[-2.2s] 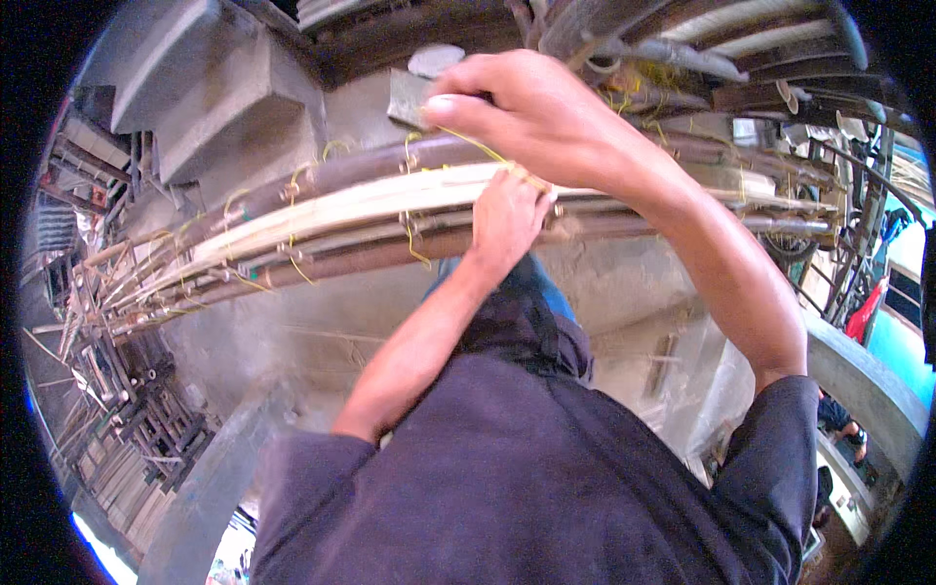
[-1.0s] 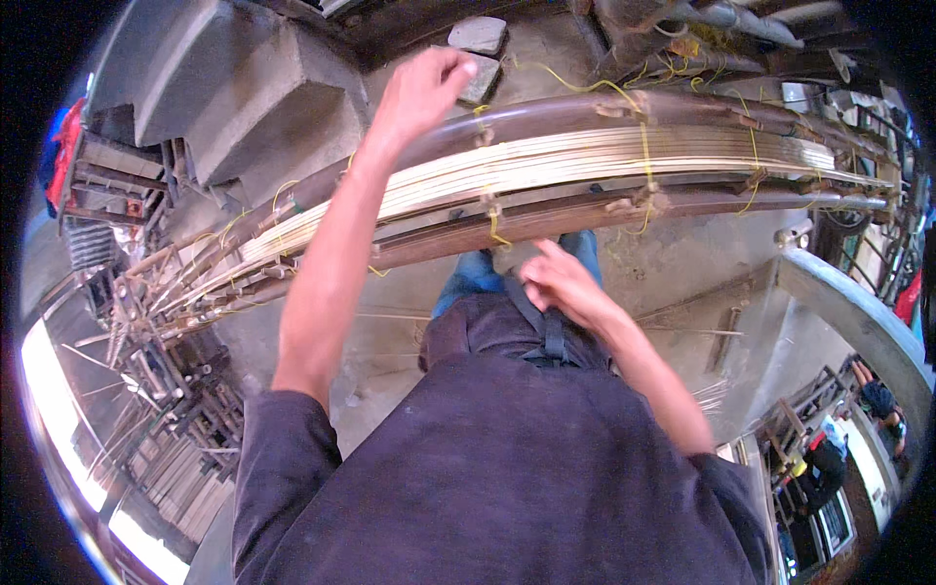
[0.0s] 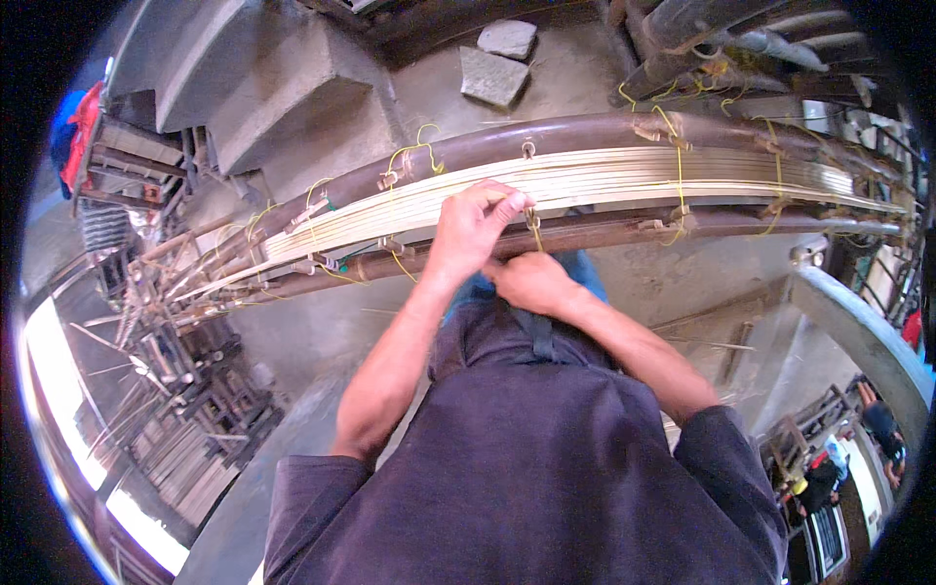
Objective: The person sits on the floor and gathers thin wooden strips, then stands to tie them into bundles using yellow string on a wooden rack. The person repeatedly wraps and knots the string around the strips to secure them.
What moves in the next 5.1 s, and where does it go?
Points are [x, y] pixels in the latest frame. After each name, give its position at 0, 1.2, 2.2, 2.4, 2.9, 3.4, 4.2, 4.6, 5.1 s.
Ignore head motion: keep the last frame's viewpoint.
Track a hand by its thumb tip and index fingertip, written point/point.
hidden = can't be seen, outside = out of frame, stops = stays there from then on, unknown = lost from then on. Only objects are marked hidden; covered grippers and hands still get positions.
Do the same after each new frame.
yellow string 6: [534, 227] hidden [512, 189] [512, 189] [512, 189] [512, 189] [512, 189] hidden hidden
yellow string 7: [392, 212] [367, 199] [408, 210] [389, 220] stops
yellow string 8: [313, 234] [313, 234] [313, 234] [313, 234] [314, 250] [318, 270] [290, 263] stops
yellow string 9: hidden [248, 273] [248, 273] [248, 273] [248, 273] [248, 273] [248, 273] [254, 293] [262, 246]
left hand: [528, 196]/[525, 204] [396, 227]/[398, 221] [434, 99]/[427, 118] [330, 142]/[344, 149] [329, 250]/[333, 249] [319, 255]/[326, 251] [243, 232]/[250, 220] [276, 275]/[276, 267] [277, 270]/[278, 265]
right hand: [499, 292]/[495, 286] [319, 132]/[367, 118] [426, 300]/[436, 299] [407, 311]/[410, 284] [193, 237]/[203, 211] [331, 313]/[330, 305] [295, 321]/[305, 312] [258, 316]/[264, 320] [255, 188]/[269, 182]

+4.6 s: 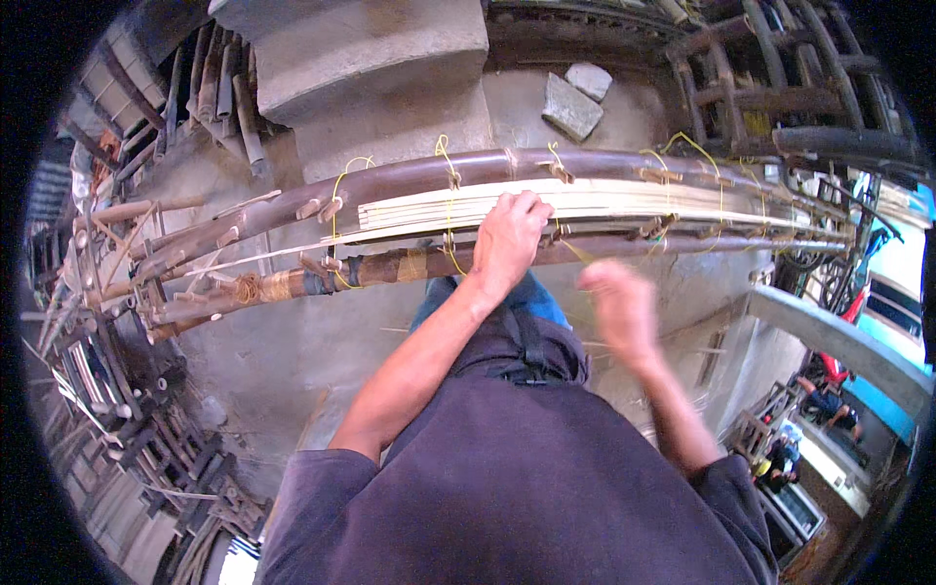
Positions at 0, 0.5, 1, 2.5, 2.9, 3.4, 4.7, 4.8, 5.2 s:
yellow string 9: [562, 234] [533, 178] [543, 209] [557, 211] [557, 211] [557, 211] hidden hidden hidden
yellow string 10: [450, 212] [450, 212] [450, 212] [443, 239] [452, 221] [452, 221] [452, 221] [452, 221] hidden
yellow string 11: [335, 227] [335, 227] [335, 227] [335, 227] [335, 227] [353, 265] [315, 241] [315, 241] hidden
left hand: [542, 223]/[544, 213] [562, 216]/[549, 211] [579, 130]/[561, 145] [481, 160]/[470, 176] [321, 199]/[330, 206] [348, 244]/[350, 241] [345, 114]/[323, 125] [346, 94]/[335, 90] [629, 234]/[644, 217]
right hand: [573, 268]/[576, 275] [549, 104]/[555, 108] [499, 300]/[488, 292] [403, 313]/[401, 304] [371, 325]/[380, 290] [364, 292]/[367, 286] [569, 436]/[552, 412] [558, 468]/[544, 457] [514, 382]/[510, 381]

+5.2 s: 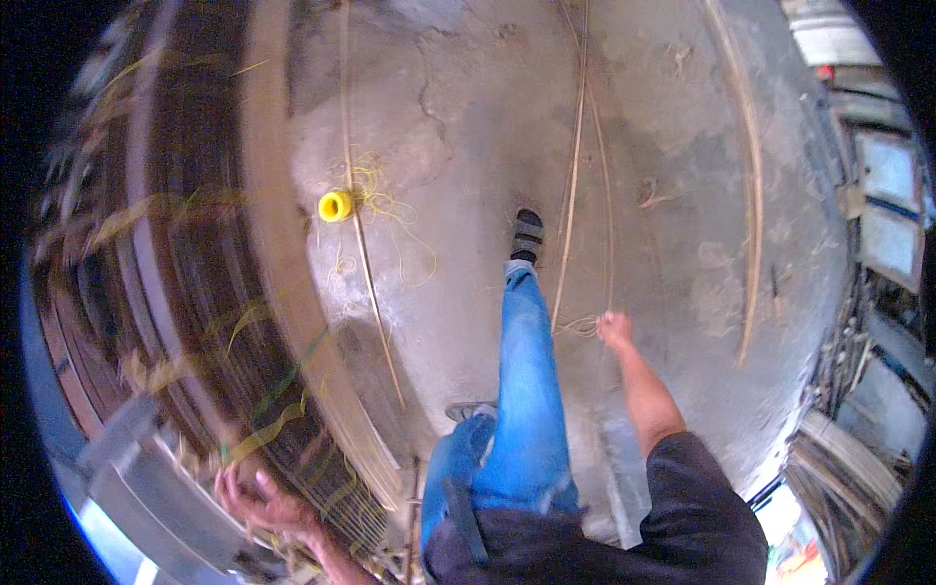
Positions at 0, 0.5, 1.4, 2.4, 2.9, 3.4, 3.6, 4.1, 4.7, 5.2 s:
long thin bamboo strip: [652, 146] [638, 150] [892, 211] hidden [176, 522] [166, 300] [73, 240] hidden hidden hidden
left hand: [246, 475]/[223, 473] [308, 309]/[267, 314] [521, 376]/[516, 338] unknown
right hand: [606, 307]/[604, 312] [645, 153]/[654, 153] [834, 129]/[820, 127] unknown

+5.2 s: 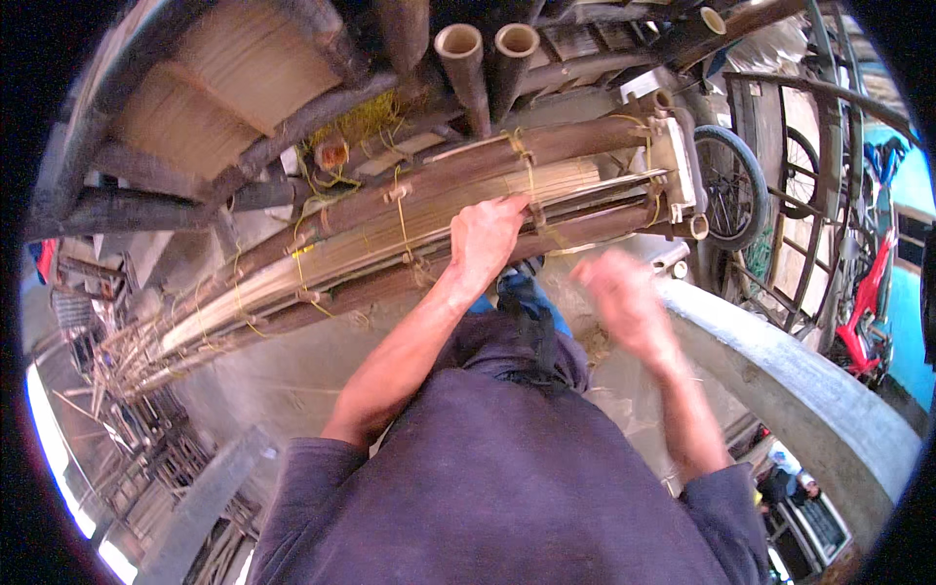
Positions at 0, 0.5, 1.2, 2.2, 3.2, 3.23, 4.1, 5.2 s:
long thin bamboo strip: [358, 269] [356, 278] [426, 250] [425, 245] hidden hidden [304, 300] [246, 320]
yellow string 1: [648, 173] [648, 173] [648, 173] [613, 162] [654, 171] stops
yellow string 2: [532, 197] [487, 171] [524, 200] [363, 244] stops
yellow string 3: [404, 231] [404, 231] [404, 231] [404, 231] [404, 231] [404, 231] [370, 232] [311, 279]
left hand: [520, 215]/[523, 205] [529, 196]/[517, 213] [534, 89]/[524, 108] [633, 181]/[624, 178] [375, 64]/[379, 68] [363, 86]/[367, 89] [412, 241]/[409, 246] [319, 287]/[325, 279]
right hand: [582, 263]/[581, 258] [427, 89]/[434, 73] [502, 284]/[500, 281] [567, 87]/[573, 89] [728, 361]/[710, 359] [687, 362]/[672, 358] [359, 210]/[364, 198] [338, 329]/[347, 320]

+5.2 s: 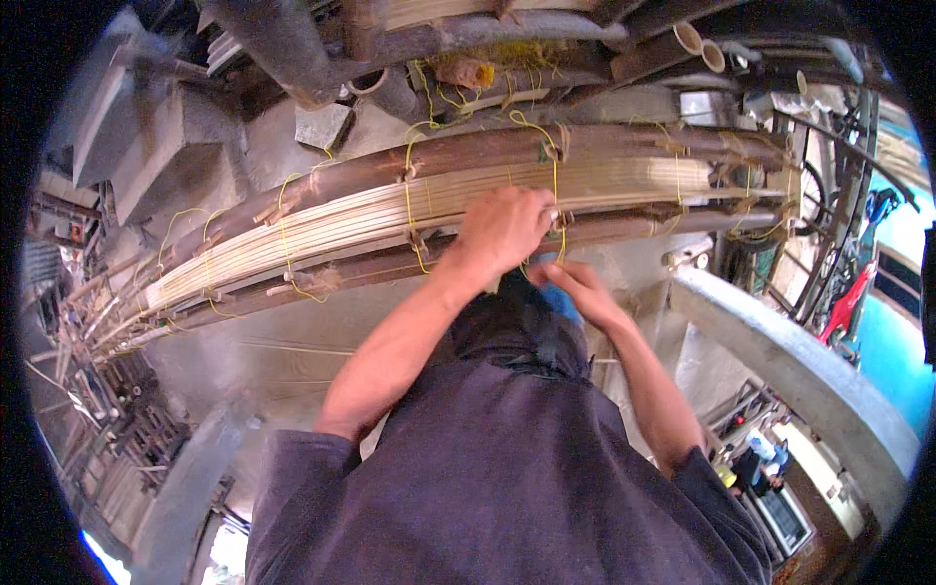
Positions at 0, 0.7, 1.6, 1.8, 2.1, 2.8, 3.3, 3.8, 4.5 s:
long thin bamboo strip: [380, 244] [368, 242] [269, 273] [304, 260] [327, 243] [358, 242] [358, 242] [247, 272] [238, 277]
yellow string 3: [556, 197] [522, 190] [540, 181] stops
yellow string 4: [408, 205] [408, 205] [408, 205] [491, 157] [501, 168] [424, 207] [376, 209] stops
yellow string 5: [284, 241] [284, 241] [284, 241] [284, 241] [284, 241] [284, 241] [386, 214] [329, 218] [273, 245]
left hand: [551, 210]/[544, 203] [532, 199]/[520, 200] [409, 191]/[407, 187] [420, 220]/[416, 222] [425, 207]/[415, 217] [420, 97]/[412, 126] [305, 255]/[309, 245] [303, 249]/[302, 249] [262, 142]/[270, 146]
right hand: [555, 265]/[554, 257] [519, 230]/[514, 218] [428, 271]/[434, 267] [328, 130]/[367, 137] [393, 99]/[415, 93] [523, 281]/[516, 268] [299, 308]/[304, 304] [248, 183]/[259, 182] [289, 350]/[280, 318]

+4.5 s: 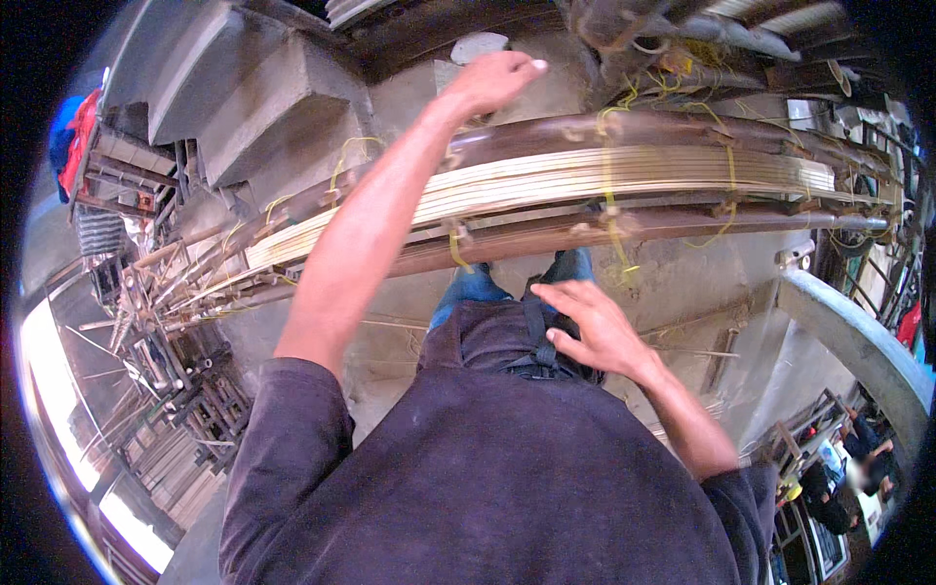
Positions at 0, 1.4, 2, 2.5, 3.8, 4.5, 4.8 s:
long thin bamboo strip: [475, 216] [437, 222] [438, 222] [407, 228] [300, 266] [339, 246] [336, 247]
yellow string 6: [456, 234] [455, 228] [445, 197] stops
yellow string 7: [337, 221] [337, 221] [337, 221] [341, 236] [315, 235] stops
yellow string 8: hidden [270, 258] [270, 258] [270, 258] [270, 258] [293, 221] [302, 275]
left hand: [539, 66]/[528, 76] [456, 204]/[454, 208] [405, 82]/[419, 91] [352, 244]/[362, 239] [265, 239]/[283, 242] [298, 248]/[305, 249] [281, 245]/[292, 250]
right hand: [546, 311]/[534, 273] [430, 263]/[426, 254] [737, 319]/[712, 305] [269, 232]/[291, 227] [343, 320]/[348, 307] [266, 180]/[289, 169] [294, 309]/[296, 305]

